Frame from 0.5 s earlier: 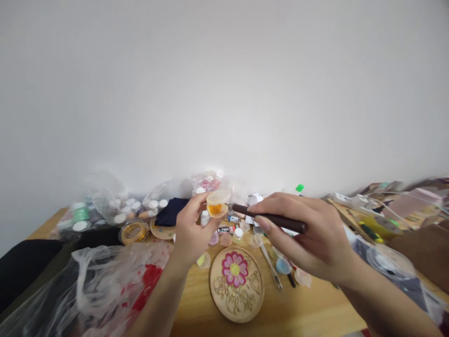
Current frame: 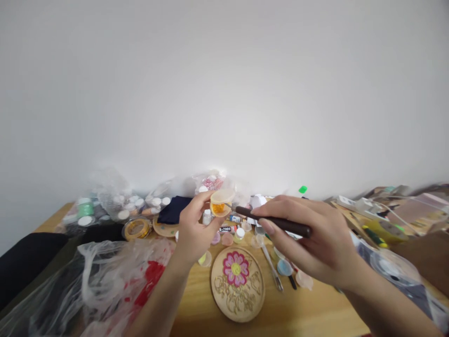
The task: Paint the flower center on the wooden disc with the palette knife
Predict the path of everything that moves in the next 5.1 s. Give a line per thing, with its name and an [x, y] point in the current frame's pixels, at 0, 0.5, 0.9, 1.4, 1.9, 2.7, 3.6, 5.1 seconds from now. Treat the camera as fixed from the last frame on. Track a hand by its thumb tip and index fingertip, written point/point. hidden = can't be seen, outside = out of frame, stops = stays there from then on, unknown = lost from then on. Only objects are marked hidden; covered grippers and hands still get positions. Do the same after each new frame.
palette knife with dark wooden handle: [268, 220] [269, 221] [269, 222] [271, 222] [272, 225] [274, 227] [273, 227] [278, 231]
right hand: [264, 220]/[253, 219] [264, 221]/[256, 221] [264, 221]/[254, 222] [265, 221]/[257, 223] [267, 222]/[258, 224] [268, 223]/[261, 228] [268, 225]/[260, 227] [270, 227]/[262, 233]

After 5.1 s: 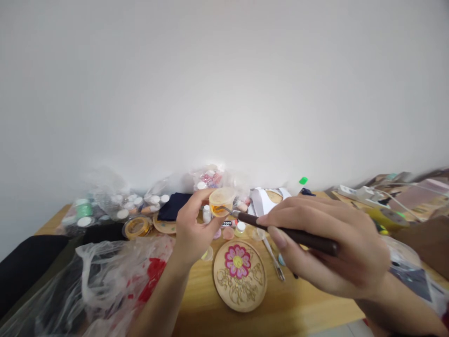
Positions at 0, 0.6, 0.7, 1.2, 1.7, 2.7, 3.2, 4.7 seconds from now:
small clear lidded cup of orange pigment: [222, 202] [221, 203] [220, 203] [221, 203] [220, 202] [222, 204] [224, 204] [226, 237]
palette knife with dark wooden handle: [279, 230] [277, 229] [277, 226] [277, 227] [277, 226] [290, 233] [290, 230] [257, 240]
left hand: [223, 209]/[220, 195] [222, 208]/[220, 195] [222, 209]/[220, 195] [222, 209]/[220, 195] [224, 207]/[220, 195] [220, 209]/[221, 194] [229, 210]/[227, 199] [230, 241]/[228, 231]
right hand: [270, 226]/[263, 232] [268, 223]/[261, 230] [269, 224]/[261, 229] [269, 224]/[260, 229] [271, 224]/[263, 229] [277, 229]/[266, 236] [274, 224]/[270, 232] [252, 241]/[250, 240]

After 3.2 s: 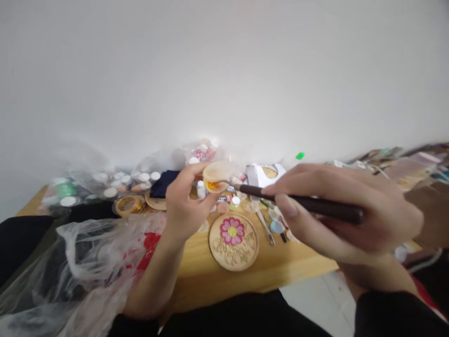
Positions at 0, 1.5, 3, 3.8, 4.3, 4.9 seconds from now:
small clear lidded cup of orange pigment: [217, 177] [221, 211] [219, 214] stops
palette knife with dark wooden handle: [293, 199] [252, 212] [243, 217] [246, 217] [246, 218] [244, 214]
left hand: [223, 183]/[220, 171] [225, 214]/[223, 205] [221, 219]/[220, 209] [219, 220]/[219, 210] [220, 219]/[219, 210] [221, 219]/[218, 207]
right hand: [274, 193]/[268, 202] [246, 213]/[245, 212] [242, 216]/[240, 218] [243, 219]/[240, 219] [242, 219]/[240, 219] [239, 213]/[238, 218]

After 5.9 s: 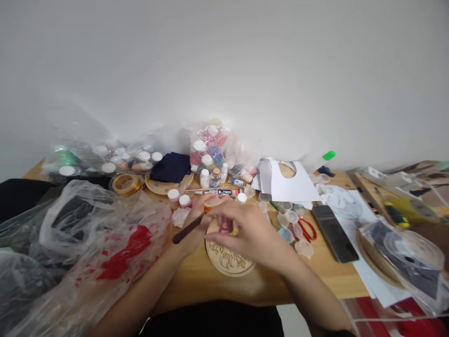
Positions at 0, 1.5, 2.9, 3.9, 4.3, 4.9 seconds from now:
small clear lidded cup of orange pigment: [211, 204] [218, 212] [215, 213] [207, 206] [208, 206] [215, 210]
palette knife with dark wooden handle: [190, 227] [198, 224] [196, 225] [180, 226] [180, 225] [193, 229]
clear plastic pipette: [203, 191] [212, 180] [191, 182] [228, 211] [227, 214] [211, 183]
left hand: [216, 208]/[216, 195] [219, 220]/[229, 205] [216, 220]/[228, 204] [211, 215]/[212, 193] [210, 216]/[212, 193] [214, 222]/[223, 198]
right hand: [203, 232]/[203, 219] [231, 181]/[231, 180] [199, 178]/[200, 182] [270, 208]/[265, 212] [267, 213]/[260, 221] [224, 181]/[221, 180]

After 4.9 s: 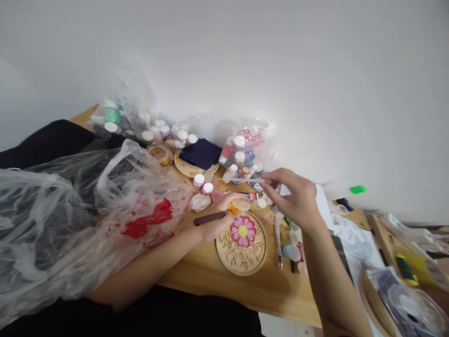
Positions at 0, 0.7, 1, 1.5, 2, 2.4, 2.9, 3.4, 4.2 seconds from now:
small clear lidded cup of orange pigment: [237, 207] [236, 206] [236, 204] [234, 203] [231, 200] [232, 200] [231, 200] [231, 199] hidden
palette knife with dark wooden handle: [213, 217] [212, 216] [211, 214] [209, 212] [204, 206] [203, 204] [203, 204] [204, 204] [288, 207]
clear plastic pipette: [250, 181] [230, 175] [254, 177] [313, 198] [285, 211] [274, 207] [305, 188] [263, 192] hidden
left hand: [235, 218]/[248, 197] [233, 216]/[245, 201] [234, 215]/[246, 198] [234, 213]/[245, 197] [231, 211]/[237, 190] stops
right hand: [262, 182]/[259, 181] [236, 176]/[235, 180] [269, 178]/[268, 176] [343, 196]/[348, 195] [321, 215]/[323, 212] [304, 211]/[300, 214] [325, 189]/[327, 187] [273, 191]/[271, 189] [277, 205]/[267, 202]

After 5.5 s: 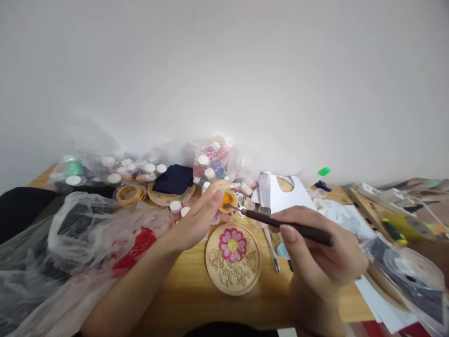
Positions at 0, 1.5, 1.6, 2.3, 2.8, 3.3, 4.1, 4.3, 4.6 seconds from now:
small clear lidded cup of orange pigment: [228, 200] [231, 206] [231, 206] [230, 204] [230, 206] [231, 210] [238, 208] stops
palette knife with dark wooden handle: [281, 225] [281, 234] [281, 233] [278, 237] [281, 236] [282, 228] [296, 243] [298, 242] [297, 246]
left hand: [224, 189]/[239, 190] [227, 190]/[247, 202] [228, 190]/[247, 202] [227, 190]/[245, 201] [229, 188]/[245, 204] [248, 225]/[247, 199] [247, 215]/[241, 206] [241, 214]/[240, 203] [239, 217]/[241, 207]
right hand: [277, 225]/[271, 213] [262, 223]/[261, 228] [263, 224]/[261, 229] [260, 228]/[258, 231] [262, 227]/[260, 232] [264, 220]/[261, 226] [275, 229]/[272, 240] stops

